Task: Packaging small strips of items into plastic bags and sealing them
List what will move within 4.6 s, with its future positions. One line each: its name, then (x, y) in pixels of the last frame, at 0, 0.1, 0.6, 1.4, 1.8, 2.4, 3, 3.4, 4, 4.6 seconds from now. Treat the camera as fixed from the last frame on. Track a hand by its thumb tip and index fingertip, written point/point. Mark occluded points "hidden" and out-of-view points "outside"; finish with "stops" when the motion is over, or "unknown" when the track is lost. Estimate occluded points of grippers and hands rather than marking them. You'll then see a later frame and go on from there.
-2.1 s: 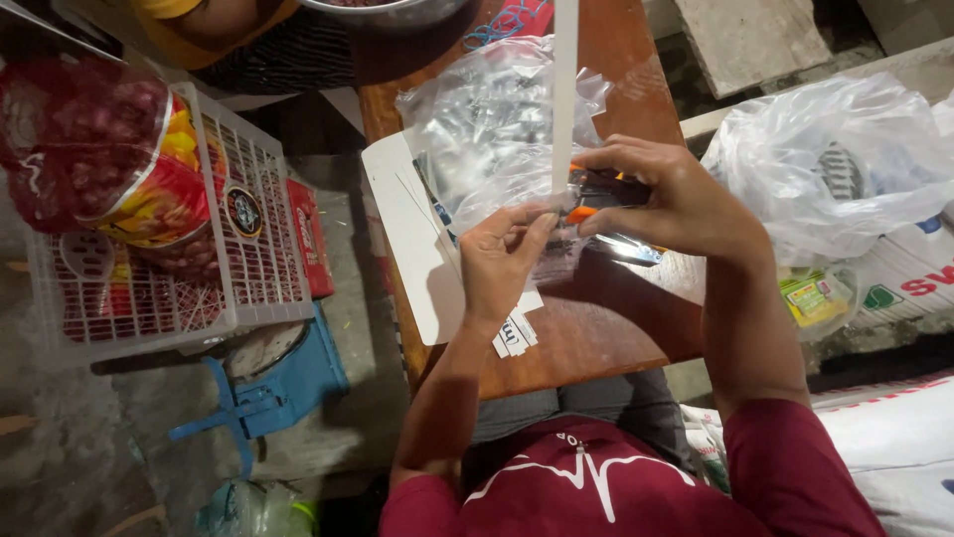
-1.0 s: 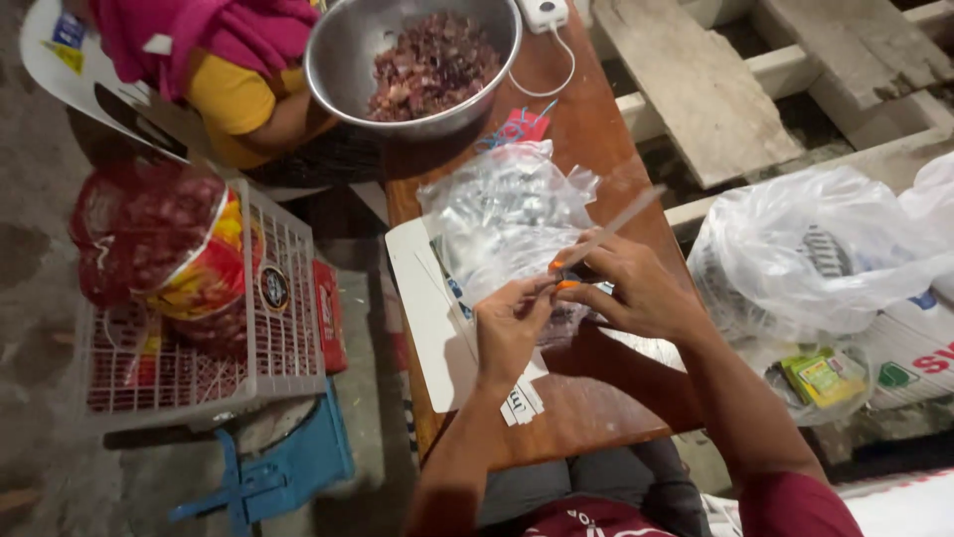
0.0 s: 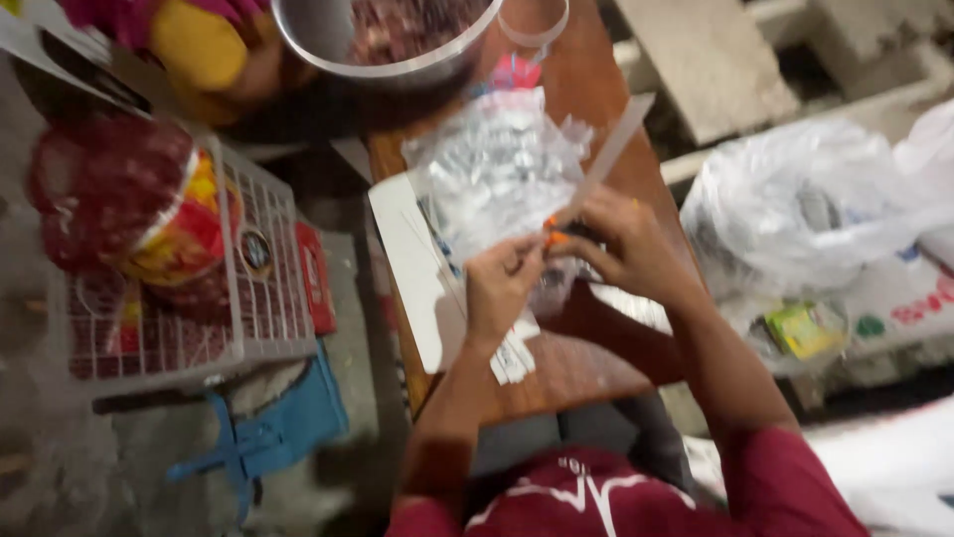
orange-tipped stapler: (578, 233) (574, 233) (606, 251) (604, 325) stops
long cardboard strip with attached sachets: (587, 185) (582, 196) (542, 187) (569, 199) (581, 180) (479, 170) (422, 179) (425, 184) (433, 191) (502, 175)
small clear sachet of dark items: hidden hidden hidden hidden hidden hidden hidden hidden (602, 185) (550, 237)
left hand: (546, 248)/(550, 239) (544, 250)/(548, 238) (532, 244)/(531, 235) (559, 255)/(557, 245) (560, 252)/(561, 244) (498, 238)/(500, 228) (452, 243)/(455, 241) (456, 248)/(456, 247) (463, 253)/(459, 251) (518, 252)/(520, 255)
right hand: (549, 249)/(555, 227) (545, 254)/(552, 227) (578, 275)/(584, 232) (559, 239)/(566, 233) (567, 231)/(580, 233) (537, 259)/(534, 257) (501, 268)/(501, 264) (522, 256)/(512, 253) (595, 178)/(600, 116) (571, 213)/(561, 209)

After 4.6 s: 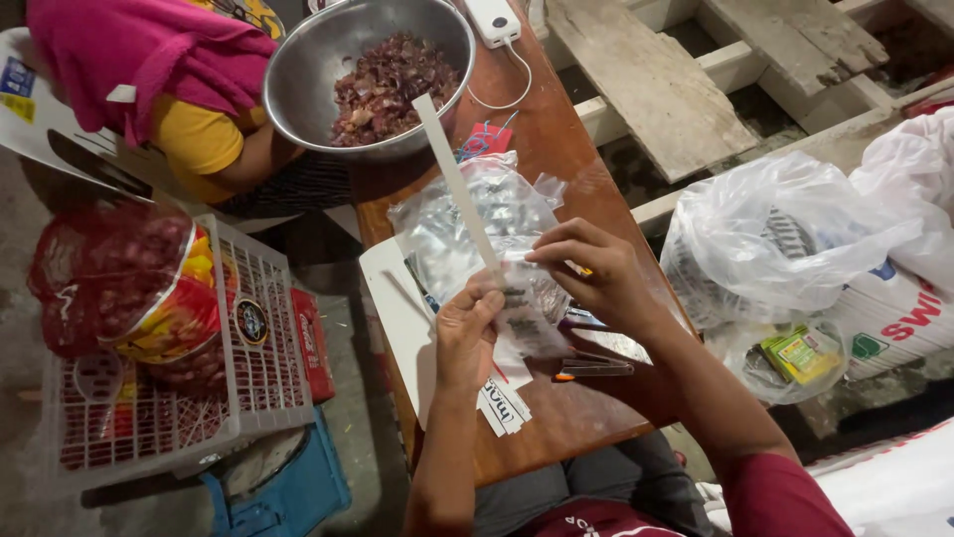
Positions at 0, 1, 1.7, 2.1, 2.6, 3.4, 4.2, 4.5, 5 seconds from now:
long cardboard strip with attached sachets: (477, 233) (516, 255) (525, 251) (484, 236) (495, 238) (519, 249) (540, 252) (541, 252) (530, 254)
small clear sachet of dark items: (522, 286) (539, 304) (549, 293) (559, 253) (568, 252) (562, 244) (543, 282) (541, 280) (536, 287)
left hand: (498, 302)/(501, 305) (519, 307)/(520, 300) (525, 313)/(529, 308) (499, 294)/(498, 286) (504, 293)/(503, 290) (522, 295)/(523, 289) (538, 302)/(537, 300) (536, 303)/(537, 297) (537, 297)/(530, 289)
right hand: (539, 263)/(529, 260) (571, 300)/(538, 293) (567, 295)/(564, 290) (560, 238)/(559, 231) (565, 237)/(567, 235) (573, 231)/(572, 229) (538, 270)/(550, 274) (538, 264)/(550, 270) (532, 274)/(542, 278)

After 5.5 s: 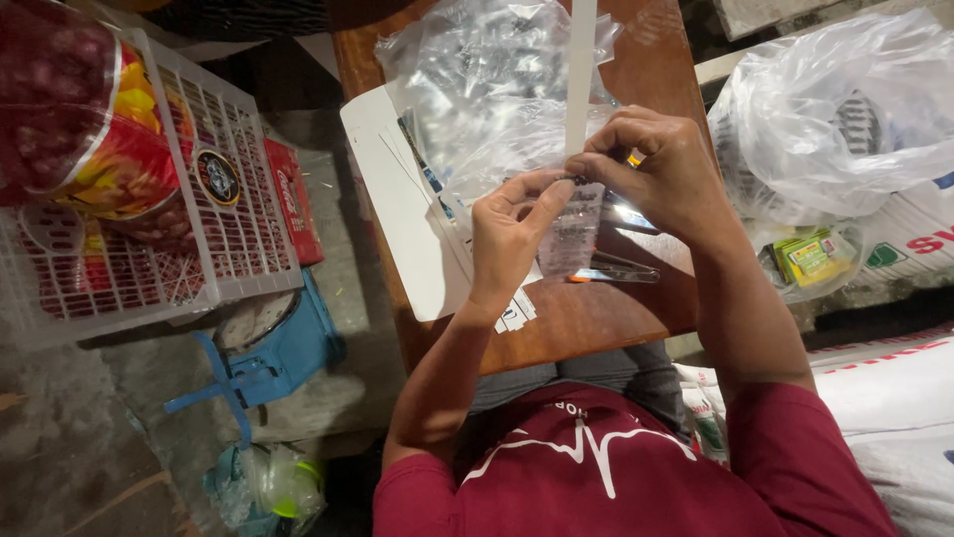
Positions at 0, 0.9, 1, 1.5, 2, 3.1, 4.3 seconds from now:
orange-tipped stapler: (614, 272) (599, 265) (597, 267) (667, 234) (669, 100) (630, 163) (619, 188)
long cardboard strip with attached sachets: (575, 131) (549, 128) (547, 128) (555, 124) (563, 105) (577, 112) (613, 157)
small clear sachet of dark items: (578, 179) (561, 166) (560, 166) hidden hidden hidden hidden
left hand: (570, 185)/(568, 174) (549, 173)/(545, 165) (544, 173)/(543, 167) (557, 179)/(555, 171) (567, 180)/(562, 174) (567, 183)/(563, 175) (582, 196)/(586, 186)
right hand: (573, 164)/(586, 168) (606, 277)/(612, 246) (594, 307)/(592, 248) (647, 263)/(658, 211) (624, 149)/(642, 63) (604, 206)/(602, 131) (587, 210)/(589, 162)

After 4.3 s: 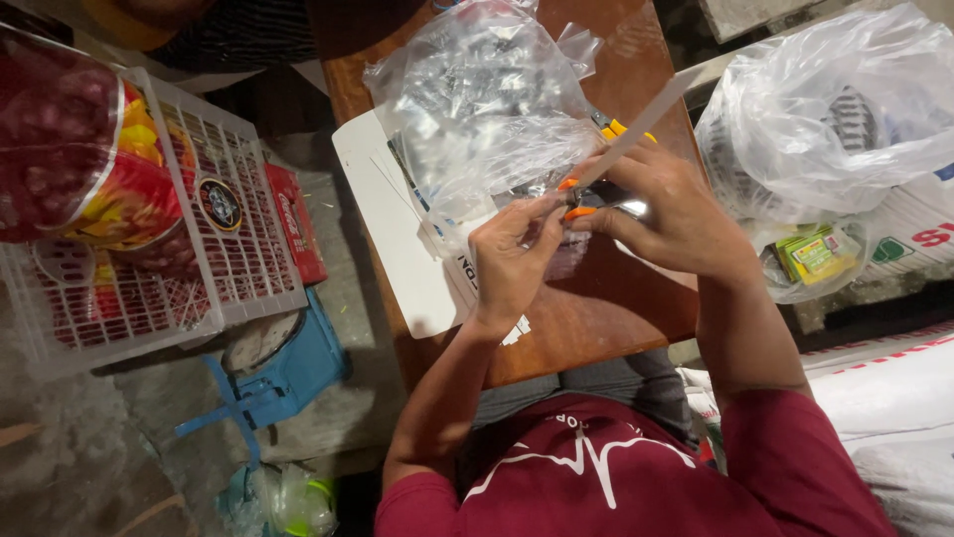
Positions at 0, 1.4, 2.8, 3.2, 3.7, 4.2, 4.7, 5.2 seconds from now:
orange-tipped stapler: (599, 200) (578, 271) (612, 282) stops
long cardboard strip with attached sachets: (592, 170) (385, 164) (452, 159) (504, 147) (511, 147) (528, 139) (566, 149) (588, 149)
small clear sachet of dark items: hidden hidden (536, 208) (551, 197) (547, 191) (589, 158) (587, 187) (583, 194)
left hand: (564, 210)/(567, 199) (411, 192)/(415, 193) (461, 213)/(467, 208) (503, 221)/(527, 203) (517, 211)/(517, 207) (525, 199)/(527, 196) (553, 204)/(551, 199) (571, 213)/(572, 212)
right hand: (567, 225)/(566, 178) (561, 294)/(566, 258) (560, 192)/(558, 168) (574, 172)/(605, 137) (547, 204)/(549, 168) (593, 147)/(597, 133) (595, 182)/(595, 172) (576, 182)/(597, 173)

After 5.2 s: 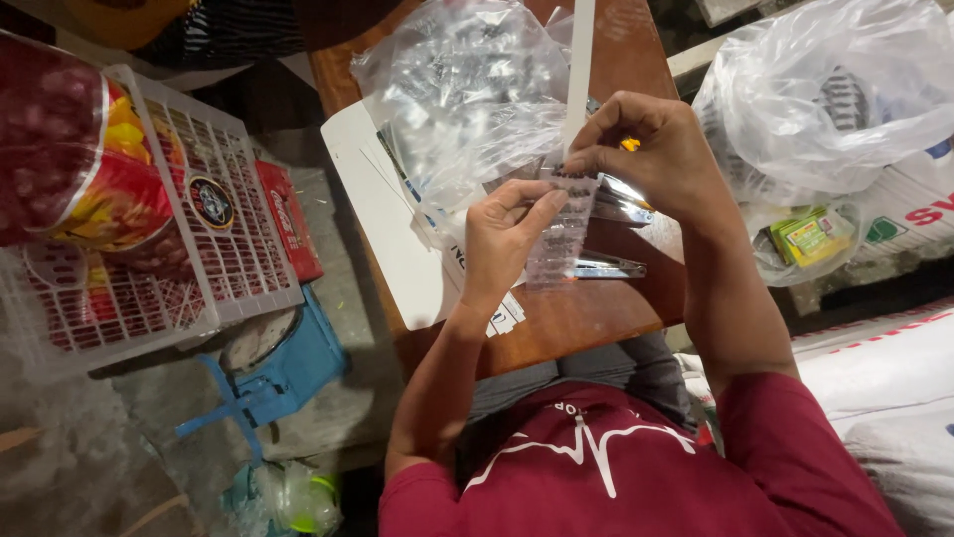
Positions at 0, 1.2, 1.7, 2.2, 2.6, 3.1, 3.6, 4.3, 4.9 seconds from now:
orange-tipped stapler: (608, 267) (608, 267) (608, 267) (608, 267) (608, 267) (592, 266) (673, 202) (624, 201) (617, 207)
long cardboard strip with attached sachets: (574, 131) (574, 134) (569, 133) (567, 137) (558, 153) (539, 148) (551, 146) (600, 163) (615, 175)
left hand: (559, 196)/(561, 195) (560, 201)/(559, 186) (557, 195)/(557, 187) (554, 193)/(557, 185) (548, 190)/(549, 185) (535, 186)/(533, 179) (544, 192)/(545, 187) (574, 211)/(578, 199) (578, 211)/(578, 205)
right hand: (562, 164)/(583, 154) (558, 177)/(579, 168) (561, 176)/(573, 159) (564, 173)/(571, 163) (573, 165)/(580, 145) (584, 303)/(578, 245) (651, 233)/(658, 175) (596, 234)/(603, 175) (583, 238)/(602, 193)

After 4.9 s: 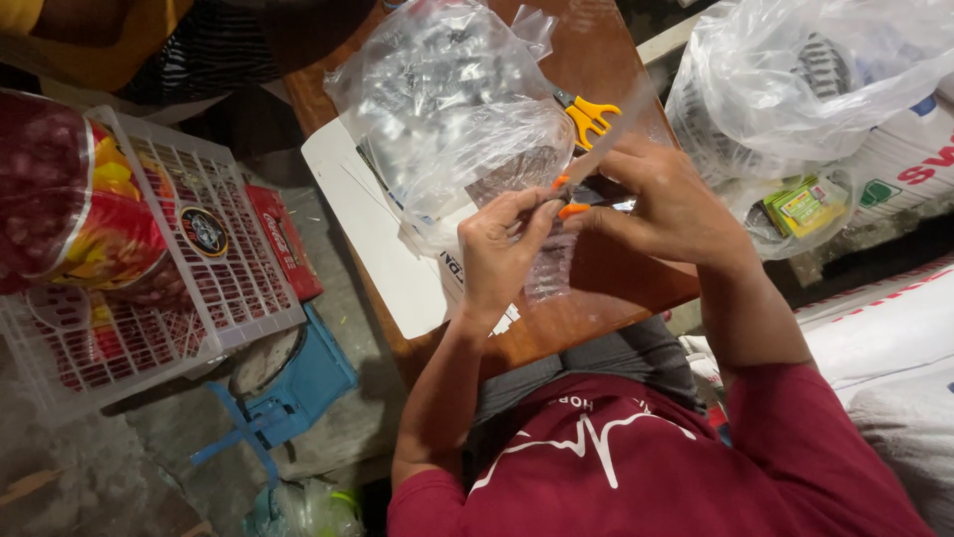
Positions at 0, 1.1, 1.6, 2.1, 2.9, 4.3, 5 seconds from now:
orange-tipped stapler: (593, 195) (578, 259) (591, 261) stops
long cardboard strip with attached sachets: (587, 164) (503, 153) (353, 214) (350, 225) (388, 192) (532, 139) (541, 130)
left hand: (555, 203)/(554, 197) (494, 210)/(492, 197) (384, 253)/(395, 254) (373, 254)/(384, 252) (407, 231)/(410, 233) (531, 180)/(532, 174) (538, 191)/(538, 183)
right hand: (560, 230)/(575, 183) (584, 287)/(580, 250) (526, 199)/(513, 193) (522, 172)/(509, 170) (495, 196)/(497, 192) (544, 166)/(547, 143) (529, 155)/(544, 146)

